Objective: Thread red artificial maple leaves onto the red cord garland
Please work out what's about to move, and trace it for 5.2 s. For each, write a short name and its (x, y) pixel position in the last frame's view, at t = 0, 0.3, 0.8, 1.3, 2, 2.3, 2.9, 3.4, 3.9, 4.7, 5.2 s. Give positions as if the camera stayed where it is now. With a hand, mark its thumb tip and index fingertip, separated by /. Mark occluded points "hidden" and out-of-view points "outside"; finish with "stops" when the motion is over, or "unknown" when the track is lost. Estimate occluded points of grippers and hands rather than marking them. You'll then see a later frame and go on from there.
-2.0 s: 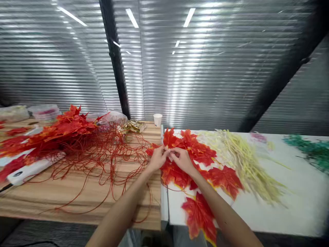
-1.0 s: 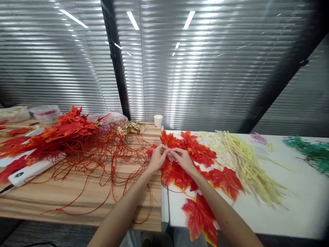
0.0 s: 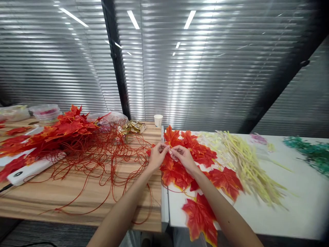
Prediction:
tangled red cord: (115, 161) (114, 162) (114, 162) (114, 161) (114, 161) (114, 162) (114, 160) (114, 160) (115, 160) (114, 159) (108, 157)
left hand: (169, 147)/(168, 149) (165, 144)/(165, 144) (158, 141)/(154, 139) (154, 141)/(147, 143) (160, 142)/(153, 138) (167, 146)/(162, 140) (153, 139)/(158, 139) (153, 140)/(154, 141) (161, 142)/(165, 143) (155, 140)/(158, 144) (141, 136)/(144, 137)
right hand: (172, 150)/(171, 151) (174, 149)/(173, 150) (179, 146)/(178, 146) (177, 146)/(177, 147) (180, 146)/(177, 142) (172, 152)/(169, 148) (175, 150)/(172, 150) (176, 150)/(173, 149) (169, 156)/(167, 149) (172, 152)/(168, 151) (178, 150)/(173, 146)

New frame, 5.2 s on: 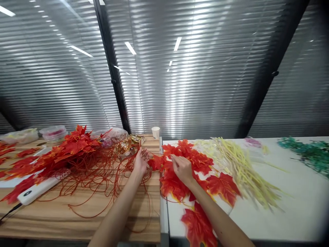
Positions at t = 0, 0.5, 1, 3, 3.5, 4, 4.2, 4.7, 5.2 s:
tangled red cord: (111, 170) (90, 166) (83, 162) (108, 160) (105, 169) (101, 182) (91, 183) stops
garland of red maple leaves: (190, 167) (181, 175) (187, 172) (191, 171) (195, 171) (193, 175) (192, 177) (191, 192) (193, 187)
left hand: (141, 148)/(143, 149) (125, 139)/(124, 138) (114, 138)/(109, 138) (88, 150)/(79, 151) unknown
right hand: (174, 159)/(170, 156) (184, 145)/(181, 141) (194, 133)/(190, 131) (244, 123)/(239, 124) (244, 118)/(240, 119) (225, 117)/(221, 120) (223, 122)/(216, 126) (192, 164)/(185, 165) (166, 164)/(166, 175)

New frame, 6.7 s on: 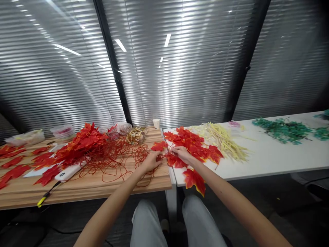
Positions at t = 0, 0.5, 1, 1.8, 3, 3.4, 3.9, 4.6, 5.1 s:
tangled red cord: (118, 158) (118, 156) (119, 153) (121, 153) stops
small red maple leaf: (159, 146) (163, 140) (160, 131) (157, 126) stops
left hand: (163, 161)/(163, 157) (161, 150)/(161, 154) (159, 143)/(160, 148) unknown
right hand: (171, 149)/(173, 153) (168, 142)/(169, 148) (168, 138)/(167, 143) (165, 144)/(163, 149) (165, 144)/(163, 148) (164, 145)/(162, 148) (164, 145)/(162, 149) (166, 143)/(163, 147) (166, 143)/(163, 146)

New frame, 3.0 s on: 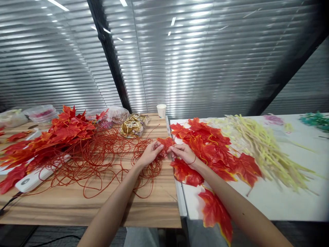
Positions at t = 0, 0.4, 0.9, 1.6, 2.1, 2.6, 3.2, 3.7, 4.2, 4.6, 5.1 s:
left hand: (165, 146)/(164, 148) (164, 144)/(162, 147) (166, 146)/(165, 149) (163, 147)/(160, 140) (164, 147)/(165, 147) (162, 145)/(163, 147) (161, 144)/(161, 146) (161, 143)/(161, 145) (163, 143)/(162, 145) (165, 145)/(162, 146) (161, 148)/(158, 146)

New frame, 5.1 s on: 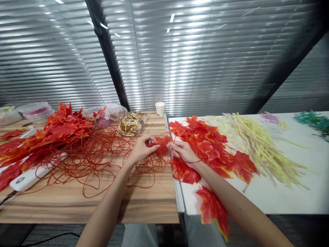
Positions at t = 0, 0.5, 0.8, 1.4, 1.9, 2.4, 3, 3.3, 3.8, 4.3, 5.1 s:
left hand: (159, 146)/(157, 144) (161, 147)/(163, 146) (161, 150)/(164, 147) (160, 149)/(162, 146) (164, 147)/(166, 148) (163, 146)/(162, 150) (163, 145)/(162, 147) (163, 144)/(162, 146) (163, 143)/(162, 146) (162, 141)/(162, 143) (160, 140)/(160, 143)

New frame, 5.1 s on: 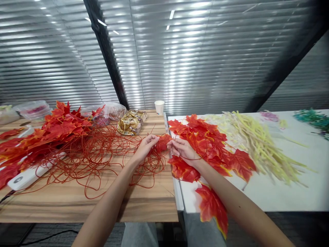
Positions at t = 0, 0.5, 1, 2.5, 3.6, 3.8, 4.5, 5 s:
left hand: (159, 139)/(159, 142) (161, 141)/(161, 144) (160, 140)/(158, 147) (158, 146)/(161, 142) (157, 143)/(160, 141) (155, 142)/(157, 141) (150, 139)/(153, 136) (146, 134)/(148, 131)

